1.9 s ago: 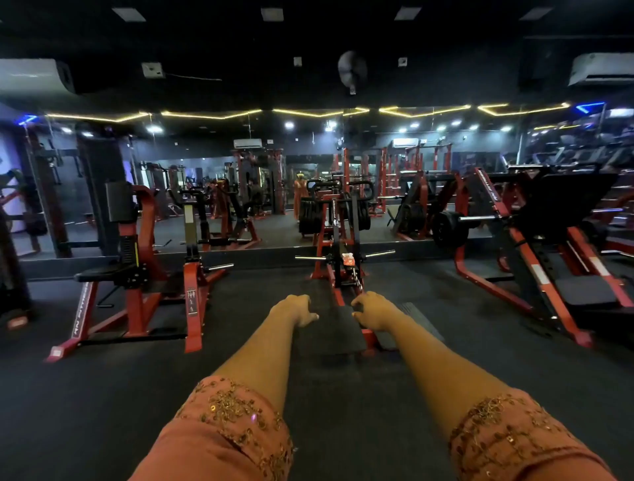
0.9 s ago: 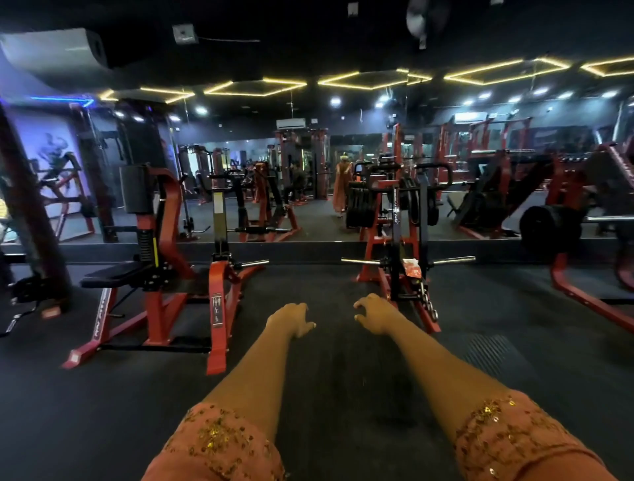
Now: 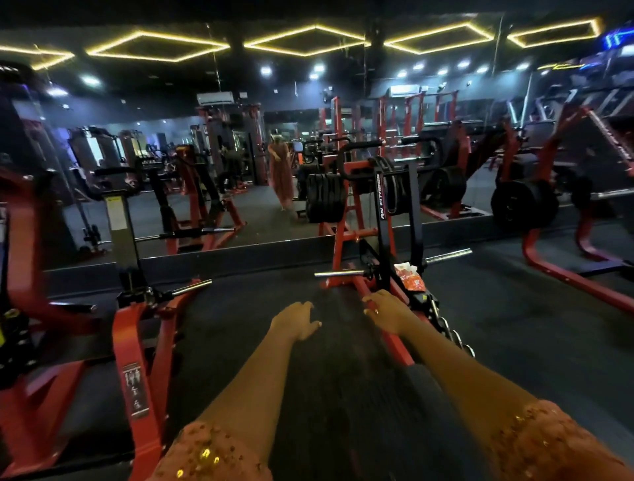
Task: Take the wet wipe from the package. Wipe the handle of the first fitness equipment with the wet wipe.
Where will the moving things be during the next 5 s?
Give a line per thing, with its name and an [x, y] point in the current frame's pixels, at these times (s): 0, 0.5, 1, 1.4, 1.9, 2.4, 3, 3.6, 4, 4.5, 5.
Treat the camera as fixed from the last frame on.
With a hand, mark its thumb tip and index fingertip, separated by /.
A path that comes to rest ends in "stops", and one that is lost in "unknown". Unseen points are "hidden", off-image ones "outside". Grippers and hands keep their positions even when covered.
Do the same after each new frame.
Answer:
white wet wipe: hidden [411, 268] [411, 268] [411, 268] [411, 268] [411, 267] [417, 252] [389, 232] [357, 205] [351, 183] [363, 178]
left hand: [319, 321]/[310, 303] [316, 263]/[317, 254] [343, 249]/[347, 242] [365, 245]/[373, 236] [398, 261]/[409, 254] [403, 271]/[414, 267] [404, 272]/[414, 267] [381, 230]/[385, 228] [333, 197]/[335, 192] [334, 167]/[331, 166] [342, 170]/[342, 167]
right hand: [365, 310]/[364, 298] [349, 269]/[351, 266] [367, 249]/[371, 247] [385, 242]/[390, 242] [411, 254]/[419, 257] [410, 266]/[416, 266] [422, 253]/[422, 252] [390, 231]/[394, 233] [358, 204]/[357, 206] [351, 185]/[354, 184] [365, 178]/[368, 178]

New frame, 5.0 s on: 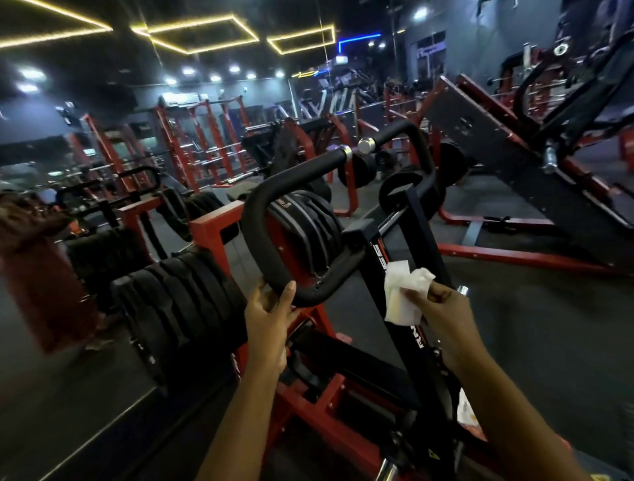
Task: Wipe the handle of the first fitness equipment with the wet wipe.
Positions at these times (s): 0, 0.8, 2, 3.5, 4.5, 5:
white wet wipe: [405, 292] [347, 258] [331, 273] [361, 288] [354, 274] [311, 265]
left hand: [295, 285]/[279, 270] [316, 304]/[291, 259] [317, 302]/[280, 262] [315, 305]/[276, 264] [314, 305]/[271, 264] [289, 288]/[255, 264]
right hand: [402, 287]/[401, 279] [355, 268]/[346, 252] [333, 287]/[329, 272] [368, 290]/[364, 270] [351, 280]/[356, 271] [311, 270]/[310, 248]

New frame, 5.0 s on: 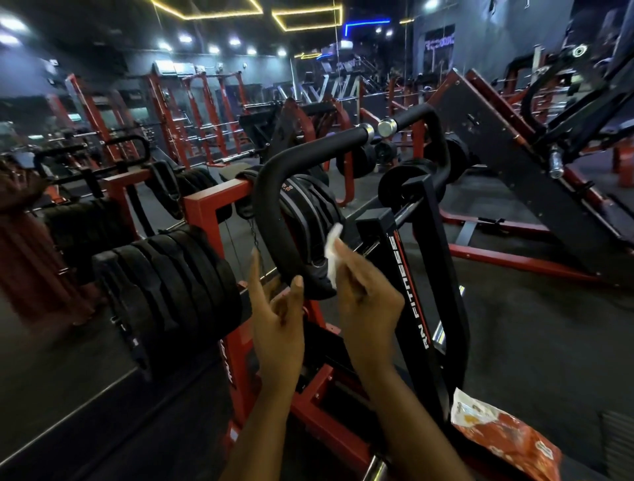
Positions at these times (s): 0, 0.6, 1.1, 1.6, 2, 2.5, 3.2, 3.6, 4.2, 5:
white wet wipe: [333, 254] [319, 287] [297, 280] [281, 256] [292, 220] [296, 223] [282, 220] [304, 268] [313, 271] [276, 149]
left hand: [304, 278]/[268, 248] [272, 276]/[275, 257] [269, 278]/[272, 265] [301, 278]/[259, 266] [310, 262]/[277, 239] [308, 269]/[281, 239] [310, 267]/[285, 241] [312, 264]/[286, 238] [308, 265]/[273, 240] [290, 227]/[255, 199]
right hand: [332, 259]/[332, 235] [327, 286]/[317, 272] [320, 300]/[297, 292] [310, 270]/[284, 264] [300, 217]/[288, 198] [301, 222]/[289, 204] [277, 220]/[264, 219] [304, 263]/[289, 261] [327, 269]/[306, 264] [308, 165]/[289, 143]

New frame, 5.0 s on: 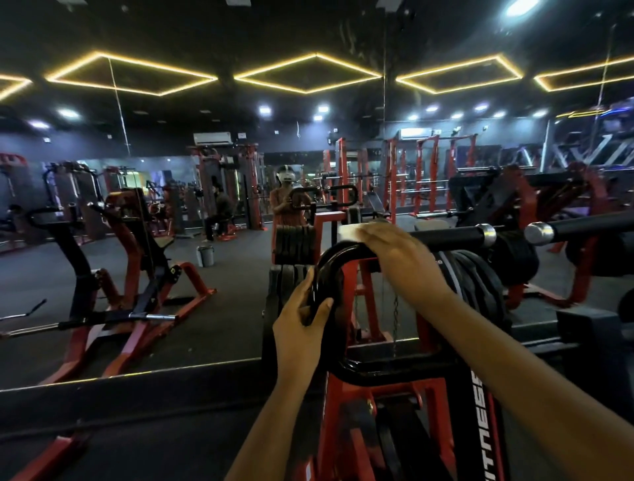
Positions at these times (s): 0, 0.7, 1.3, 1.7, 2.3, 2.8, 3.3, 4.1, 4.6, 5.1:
white wet wipe: [352, 233] [432, 232] [425, 235] [412, 230] [426, 224] [453, 253] [399, 235] [408, 228] [484, 233] [488, 237]
left hand: [330, 300]/[312, 268] [354, 254]/[353, 228] [356, 247]/[361, 226] [388, 243]/[396, 217] [387, 245]/[396, 219] [386, 247]/[393, 222] [355, 253]/[360, 228] [406, 242]/[406, 203] [433, 258]/[445, 223] [428, 255]/[436, 227]
right hand: [380, 253]/[365, 231] [444, 258]/[441, 233] [422, 260]/[432, 238] [417, 251]/[420, 230] [427, 241]/[436, 220] [446, 256]/[459, 246] [393, 245]/[398, 226] [433, 235]/[413, 220] [500, 232]/[484, 221] [501, 242]/[494, 227]

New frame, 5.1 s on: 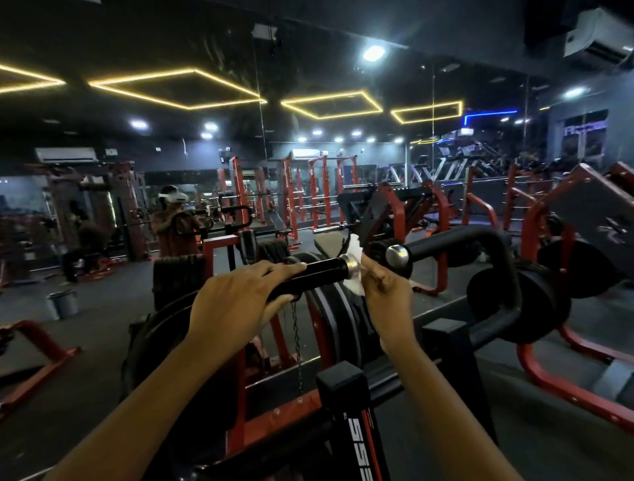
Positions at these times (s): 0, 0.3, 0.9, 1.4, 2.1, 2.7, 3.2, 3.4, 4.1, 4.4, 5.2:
white wet wipe: [354, 265] [356, 261] [358, 271] [285, 340] outside hidden hidden hidden hidden hidden hidden
left hand: [292, 298]/[298, 263] [291, 298]/[298, 263] [277, 296]/[278, 248] [184, 441]/[200, 359] outside unknown
right hand: [365, 270]/[359, 254] [366, 271]/[358, 249] [361, 279]/[357, 263] [300, 350]/[290, 324] unknown

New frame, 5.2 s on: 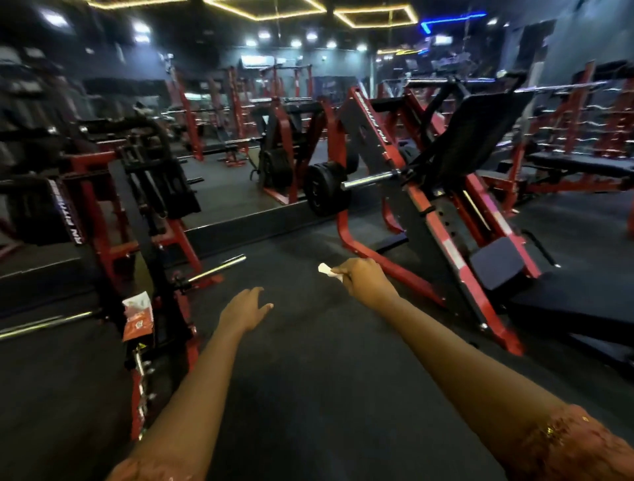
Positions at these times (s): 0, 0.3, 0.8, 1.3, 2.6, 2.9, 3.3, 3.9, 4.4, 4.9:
white wet wipe: [329, 272] [316, 222] [259, 169] [204, 152] [130, 163] [137, 164] [132, 166] [143, 166] [143, 165] [131, 166]
left hand: [272, 304]/[260, 287] [270, 260]/[256, 253] [224, 204]/[209, 202] [176, 184]/[161, 182] [132, 180]/[114, 169] [133, 180]/[116, 168] [134, 172]/[116, 159] stops
right hand: [345, 276]/[331, 271] [328, 220]/[315, 218] [269, 168]/[262, 169] [211, 150]/[204, 151] [136, 159]/[127, 160] [146, 161]/[135, 161] [144, 164]/[131, 163] [162, 167]/[147, 165] [153, 166]/[149, 167] [135, 164]/[129, 168]

